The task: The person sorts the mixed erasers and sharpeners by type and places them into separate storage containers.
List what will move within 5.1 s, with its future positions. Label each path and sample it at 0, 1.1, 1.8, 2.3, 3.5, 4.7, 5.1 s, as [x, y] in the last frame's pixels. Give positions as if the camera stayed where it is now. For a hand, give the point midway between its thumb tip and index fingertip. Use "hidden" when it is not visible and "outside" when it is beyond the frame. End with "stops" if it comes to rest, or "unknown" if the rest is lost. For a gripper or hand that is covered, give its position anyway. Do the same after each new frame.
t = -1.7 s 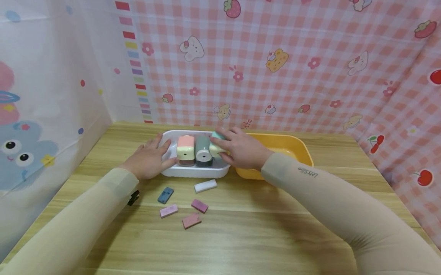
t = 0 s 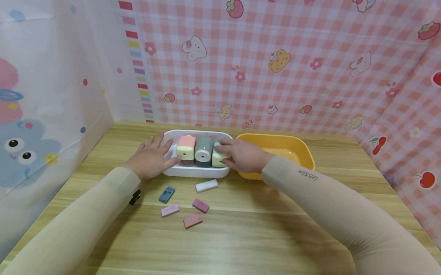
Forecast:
right hand: [216, 155] [224, 150] [279, 147] [290, 153] [291, 157] unknown

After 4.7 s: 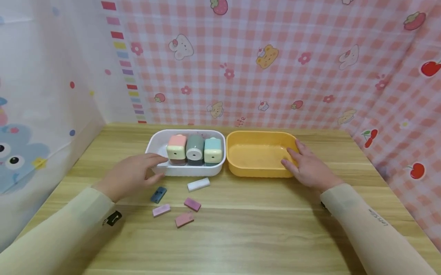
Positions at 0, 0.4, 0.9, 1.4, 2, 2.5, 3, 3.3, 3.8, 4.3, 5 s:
dark blue eraser: [158, 195] [158, 195] [158, 195] [158, 195] [159, 195] [164, 187] [177, 167] [193, 154] [223, 141] [240, 139] [254, 141]
left hand: [168, 166] [167, 178] [160, 189] [161, 193] [162, 195] [166, 190] [178, 171] [191, 161] [220, 147] [237, 142] [248, 146]

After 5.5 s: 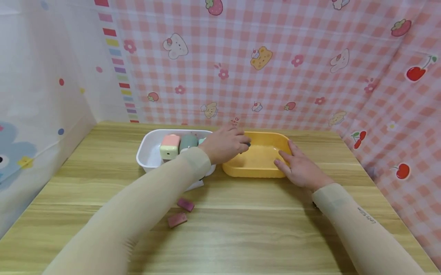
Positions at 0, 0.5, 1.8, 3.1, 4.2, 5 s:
dark blue eraser: [247, 144] [246, 145] [229, 156] stops
left hand: [241, 149] [240, 150] [213, 167] [190, 205] [189, 203] [208, 171]

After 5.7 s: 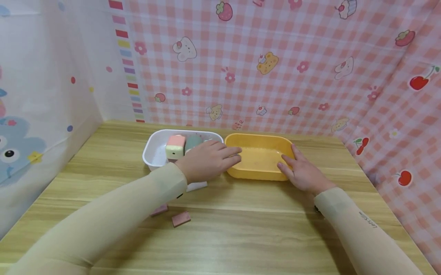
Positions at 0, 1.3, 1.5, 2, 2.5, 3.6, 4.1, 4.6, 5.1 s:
magenta eraser: hidden hidden hidden [247, 154] [242, 163] stops
left hand: [233, 158] [244, 148] [244, 148] [248, 150] [243, 150] [198, 188] [193, 194] [197, 190] [196, 189]

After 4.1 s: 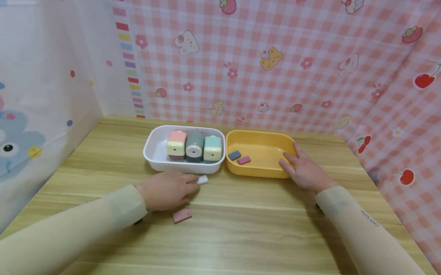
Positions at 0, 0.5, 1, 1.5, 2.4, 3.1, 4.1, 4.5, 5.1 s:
white eraser: [202, 180] [202, 178] [203, 180] [204, 180] [206, 181] [216, 166] [237, 149] [246, 145] [254, 143]
left hand: [194, 191] [198, 187] [197, 186] [198, 185] [200, 180] [209, 169] [230, 150] [238, 146] [247, 145]

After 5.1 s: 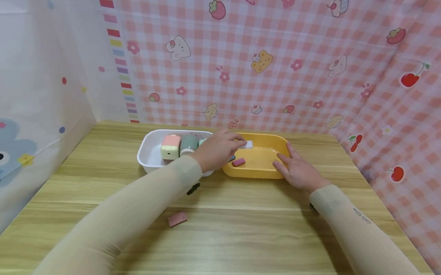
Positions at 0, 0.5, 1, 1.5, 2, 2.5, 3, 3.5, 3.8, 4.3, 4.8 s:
white eraser: [247, 144] [251, 145] [255, 147] [257, 151] [253, 155] [249, 156] [244, 156] [239, 157] stops
left hand: [241, 147] [244, 146] [248, 152] [249, 154] [250, 154] [250, 155] [250, 154] [248, 156] [235, 166] [202, 191] [186, 214]

